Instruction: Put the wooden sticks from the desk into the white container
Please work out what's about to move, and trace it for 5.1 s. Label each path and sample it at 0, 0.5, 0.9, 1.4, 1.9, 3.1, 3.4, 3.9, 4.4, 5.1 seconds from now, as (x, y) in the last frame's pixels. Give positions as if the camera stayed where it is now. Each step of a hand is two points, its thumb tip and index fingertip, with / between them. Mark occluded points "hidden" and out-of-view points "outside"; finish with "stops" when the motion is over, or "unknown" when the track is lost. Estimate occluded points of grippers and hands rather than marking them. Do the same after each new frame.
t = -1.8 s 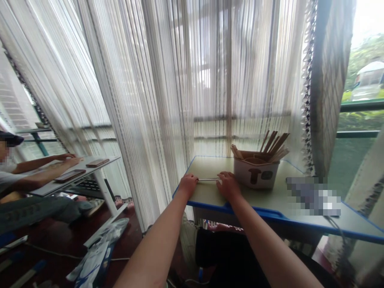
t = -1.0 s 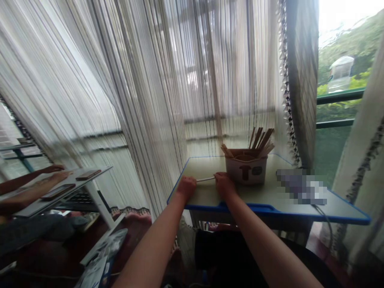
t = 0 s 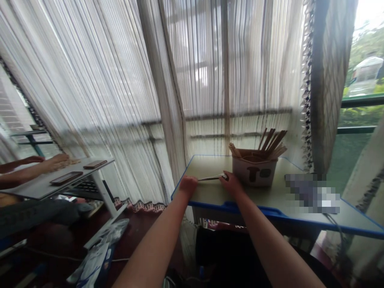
long metal spoon: (208, 179) (207, 178) (206, 177) (206, 177) (208, 178) (209, 177) (208, 178) (210, 177) (238, 179) (261, 158)
left hand: (194, 181)/(195, 182) (193, 182)/(193, 181) (194, 176)/(194, 177) (194, 174)/(195, 175) (203, 183)/(202, 178) (202, 178)/(200, 179) (201, 176)/(199, 177) (199, 178)/(202, 176) (223, 178)/(225, 176) (255, 159)/(249, 141)
right hand: (221, 177)/(223, 171) (223, 176)/(223, 172) (222, 178)/(223, 175) (224, 182)/(220, 176) (224, 181)/(224, 176) (226, 173)/(225, 171) (224, 175)/(224, 171) (231, 183)/(231, 178) (269, 193)/(263, 181) (278, 179)/(270, 176)

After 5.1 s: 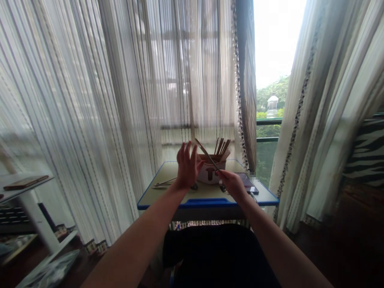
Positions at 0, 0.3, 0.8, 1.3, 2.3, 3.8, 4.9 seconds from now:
long metal spoon: (170, 180) (170, 180) (174, 176) (169, 174) (155, 168) (203, 151) (201, 150)
long metal spoon: (210, 160) (218, 150) (208, 157) (186, 174) (186, 180) (197, 187) (197, 187)
left hand: (202, 160)/(198, 148) (196, 159)/(195, 154) (185, 173)/(185, 170) unknown
right hand: (219, 174)/(216, 173) (219, 161)/(216, 159) (207, 166)/(204, 165) (199, 177)/(196, 174) (201, 181)/(199, 179) (201, 186)/(201, 178) (207, 185)/(204, 181)

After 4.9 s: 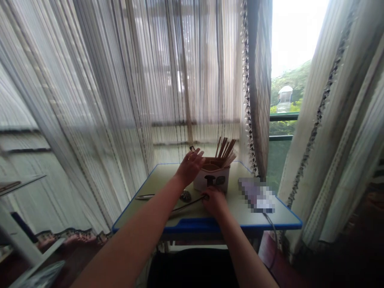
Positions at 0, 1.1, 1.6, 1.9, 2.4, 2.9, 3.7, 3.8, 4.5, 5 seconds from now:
long metal spoon: (192, 203) (205, 190) (212, 174) (207, 154) (202, 142) (196, 147) (196, 156) stops
left hand: (200, 165)/(205, 160) (199, 162)/(201, 158) (201, 164)/(198, 157) (197, 142)/(195, 138) (200, 124)/(198, 125) (189, 134)/(189, 139) (187, 142)/(186, 141) (188, 144)/(187, 141) (189, 150)/(189, 144) (191, 150)/(192, 144)
right hand: (206, 200)/(203, 195) (222, 193)/(219, 189) (230, 187)/(227, 183) (224, 172)/(222, 169) (207, 158)/(206, 158) (213, 159)/(210, 158) (213, 167)/(213, 168) (213, 167)/(212, 169) (210, 169)/(211, 170) (215, 175)/(212, 169)

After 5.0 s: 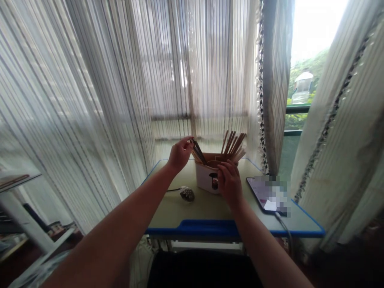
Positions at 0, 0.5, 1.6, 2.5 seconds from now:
long metal spoon: (199, 154) (210, 152) (220, 152) (215, 154)
long metal spoon: (200, 153) (210, 151) (220, 151) (216, 153)
left hand: (194, 144)/(194, 138) (207, 136)/(207, 133) (222, 145)/(223, 140) (201, 157)/(199, 150)
right hand: (221, 173)/(217, 166) (229, 175)/(227, 172) (233, 173)/(230, 170) (231, 176)/(231, 173)

